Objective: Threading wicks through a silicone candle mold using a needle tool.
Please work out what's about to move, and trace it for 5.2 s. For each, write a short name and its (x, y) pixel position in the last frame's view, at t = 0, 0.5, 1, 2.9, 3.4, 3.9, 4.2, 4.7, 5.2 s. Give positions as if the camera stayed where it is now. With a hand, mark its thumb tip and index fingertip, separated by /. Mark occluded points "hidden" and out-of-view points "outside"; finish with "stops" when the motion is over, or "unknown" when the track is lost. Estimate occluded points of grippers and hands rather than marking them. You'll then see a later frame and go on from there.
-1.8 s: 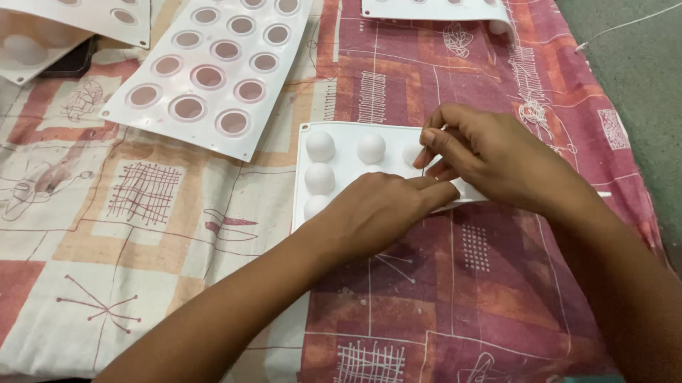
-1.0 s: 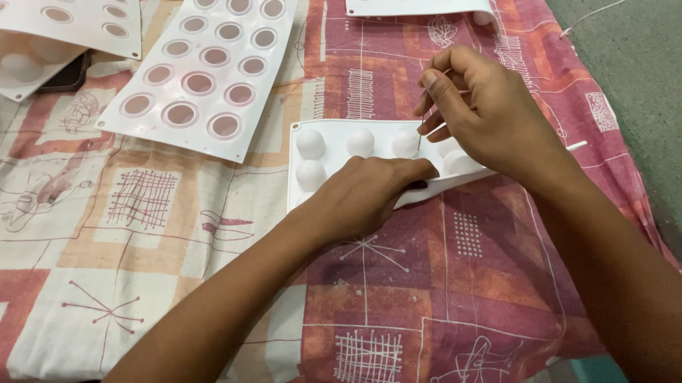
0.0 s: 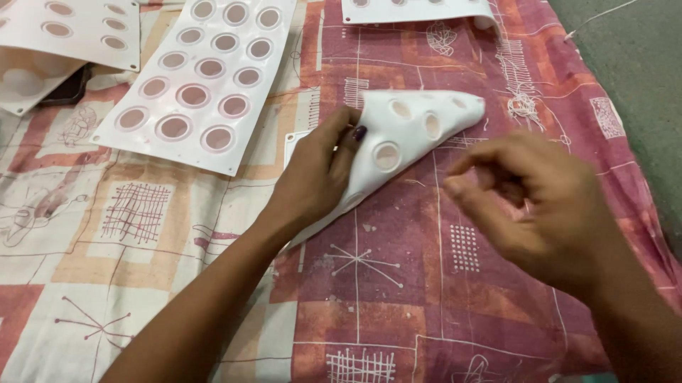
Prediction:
white silicone mold with 15 domes: (386, 149) (394, 141) (403, 142) (417, 187) (399, 186) stops
thin metal needle: (403, 168) (398, 183) (392, 175) hidden hidden hidden hidden hidden (558, 137)
short white wick: hidden hidden hidden hidden hidden (525, 145) (528, 148) (532, 145) (535, 123)
left hand: (358, 132)/(360, 131) (369, 145)/(375, 136) (377, 144)/(384, 139) (441, 248)/(400, 235) (525, 163)/(517, 145) (519, 145)/(525, 137) (525, 142)/(525, 136) (514, 142)/(522, 139) (515, 173)/(519, 124)
right hand: (459, 192)/(461, 182) (401, 179)/(393, 167) (395, 176)/(406, 175) outside (559, 142)/(562, 134) (552, 152)/(548, 141) (550, 150)/(545, 143) (583, 126)/(576, 130) (545, 132)/(535, 135)

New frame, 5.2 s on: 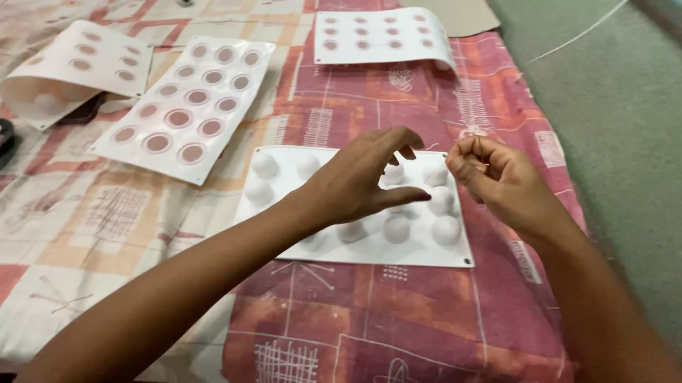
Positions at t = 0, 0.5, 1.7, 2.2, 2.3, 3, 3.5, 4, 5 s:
thin metal needle: (467, 162) hidden (355, 186) (356, 192) (355, 193) (345, 194) stops
short white wick: (432, 148) (340, 183) (330, 173) (330, 173) (331, 174) (324, 178) (323, 176) (320, 174) (325, 178)
left hand: (420, 191)/(418, 148) (325, 188)/(339, 186) (317, 179)/(333, 179) (319, 181)/(334, 181) (319, 182)/(335, 184) (315, 185)/(330, 187) stops
right hand: (454, 157)/(450, 160) (367, 170)/(351, 182) (369, 199)/(369, 195) (365, 203)/(366, 200) (365, 204)/(366, 201) (349, 202)/(353, 197) (355, 208)/(357, 200) stops

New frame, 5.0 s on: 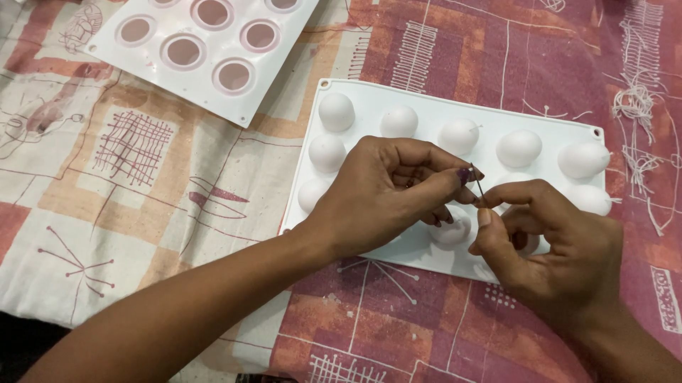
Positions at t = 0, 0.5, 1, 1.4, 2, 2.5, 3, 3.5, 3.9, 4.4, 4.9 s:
left hand: (456, 179)/(468, 179) (457, 177)/(469, 177) (455, 180)/(468, 178) (455, 177)/(467, 177) (450, 173)/(474, 150) (457, 179)/(469, 168) (458, 179)/(466, 168) (459, 177)/(466, 167) (458, 177)/(464, 171) (458, 177)/(464, 173) (458, 180)/(462, 177)
right hand: (487, 211)/(490, 202) (480, 212)/(486, 205) (479, 212)/(485, 204) (476, 212)/(482, 207) (488, 205)/(492, 199) (485, 208)/(491, 201) (485, 209)/(487, 202) (485, 210)/(488, 203) (483, 211)/(487, 204) (483, 214)/(485, 209) (479, 218)/(480, 214)

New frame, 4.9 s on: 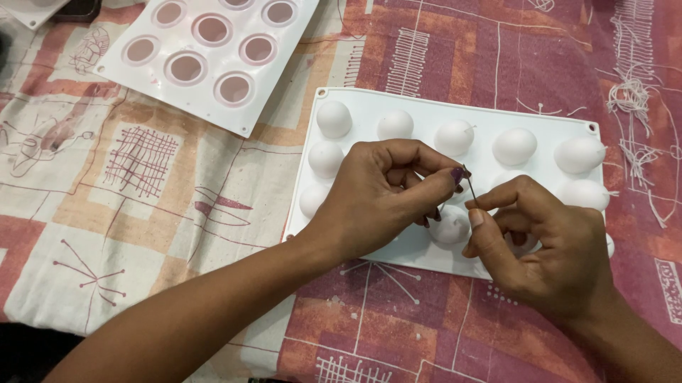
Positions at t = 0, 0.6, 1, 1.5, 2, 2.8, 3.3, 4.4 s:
left hand: (452, 179)/(457, 176) (451, 182)/(457, 177) (449, 181)/(458, 177) (448, 178)/(452, 180) (447, 180)/(453, 182) (446, 178)/(454, 179) (449, 168)/(448, 151) (461, 178)/(460, 133)
right hand: (476, 215)/(478, 211) (478, 216)/(478, 216) (479, 219)/(481, 219) (479, 223)/(482, 226) (478, 222)/(483, 223) (474, 221)/(481, 225) (476, 207)/(488, 202) (485, 211)/(489, 212)

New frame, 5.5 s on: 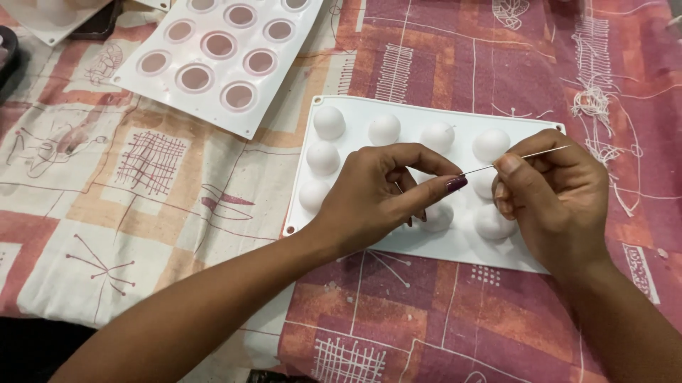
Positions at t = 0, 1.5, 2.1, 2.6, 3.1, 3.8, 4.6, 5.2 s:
white silicone mold with 15 domes: (435, 181) (433, 195) (451, 201) (493, 235) (465, 238) (466, 209) (450, 251) (452, 241)
thin metal needle: (517, 159) (636, 160) hidden hidden (679, 241) (376, 301) hidden hidden
short white wick: (458, 177) (607, 184) hidden hidden hidden (415, 334) (406, 360) (412, 334)
left hand: (453, 187)/(455, 181) (370, 246)/(391, 213) (377, 207)/(405, 183) (423, 122)/(414, 101) (398, 305)/(418, 245) (396, 188)/(408, 171) (419, 241)/(422, 225) (403, 241)/(411, 224)
right hand: (509, 162)/(508, 172) (666, 110)/(655, 115) (550, 283)/(560, 256) outside outside/(633, 255) (400, 298)/(394, 279) (391, 284)/(381, 291) (398, 267)/(386, 266)

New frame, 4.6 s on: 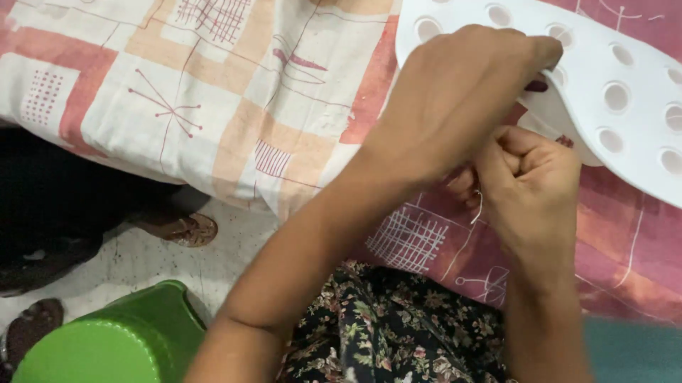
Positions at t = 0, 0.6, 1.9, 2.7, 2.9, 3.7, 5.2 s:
white silicone mold with 15 domes: (559, 90) (566, 78) (579, 55) (584, 79) (581, 77) (577, 97) (570, 91)
thin metal needle: hidden hidden (526, 47) (537, 44) (549, 32) hidden hidden
short white wick: (475, 213) (485, 190) hidden hidden hidden (613, 29) hidden
left hand: (526, 80)/(530, 66) (504, 84)/(521, 61) (512, 95)/(533, 79) (494, 89)/(525, 74) (496, 91)/(520, 78) (433, 137)/(478, 114) (481, 103)/(495, 82)
right hand: (475, 135)/(458, 147) (488, 117)/(469, 122) (630, 137)/(610, 134) (538, 27)/(519, 49) (553, 6)/(535, 25) (645, 27)/(618, 40) (490, 102)/(492, 115)

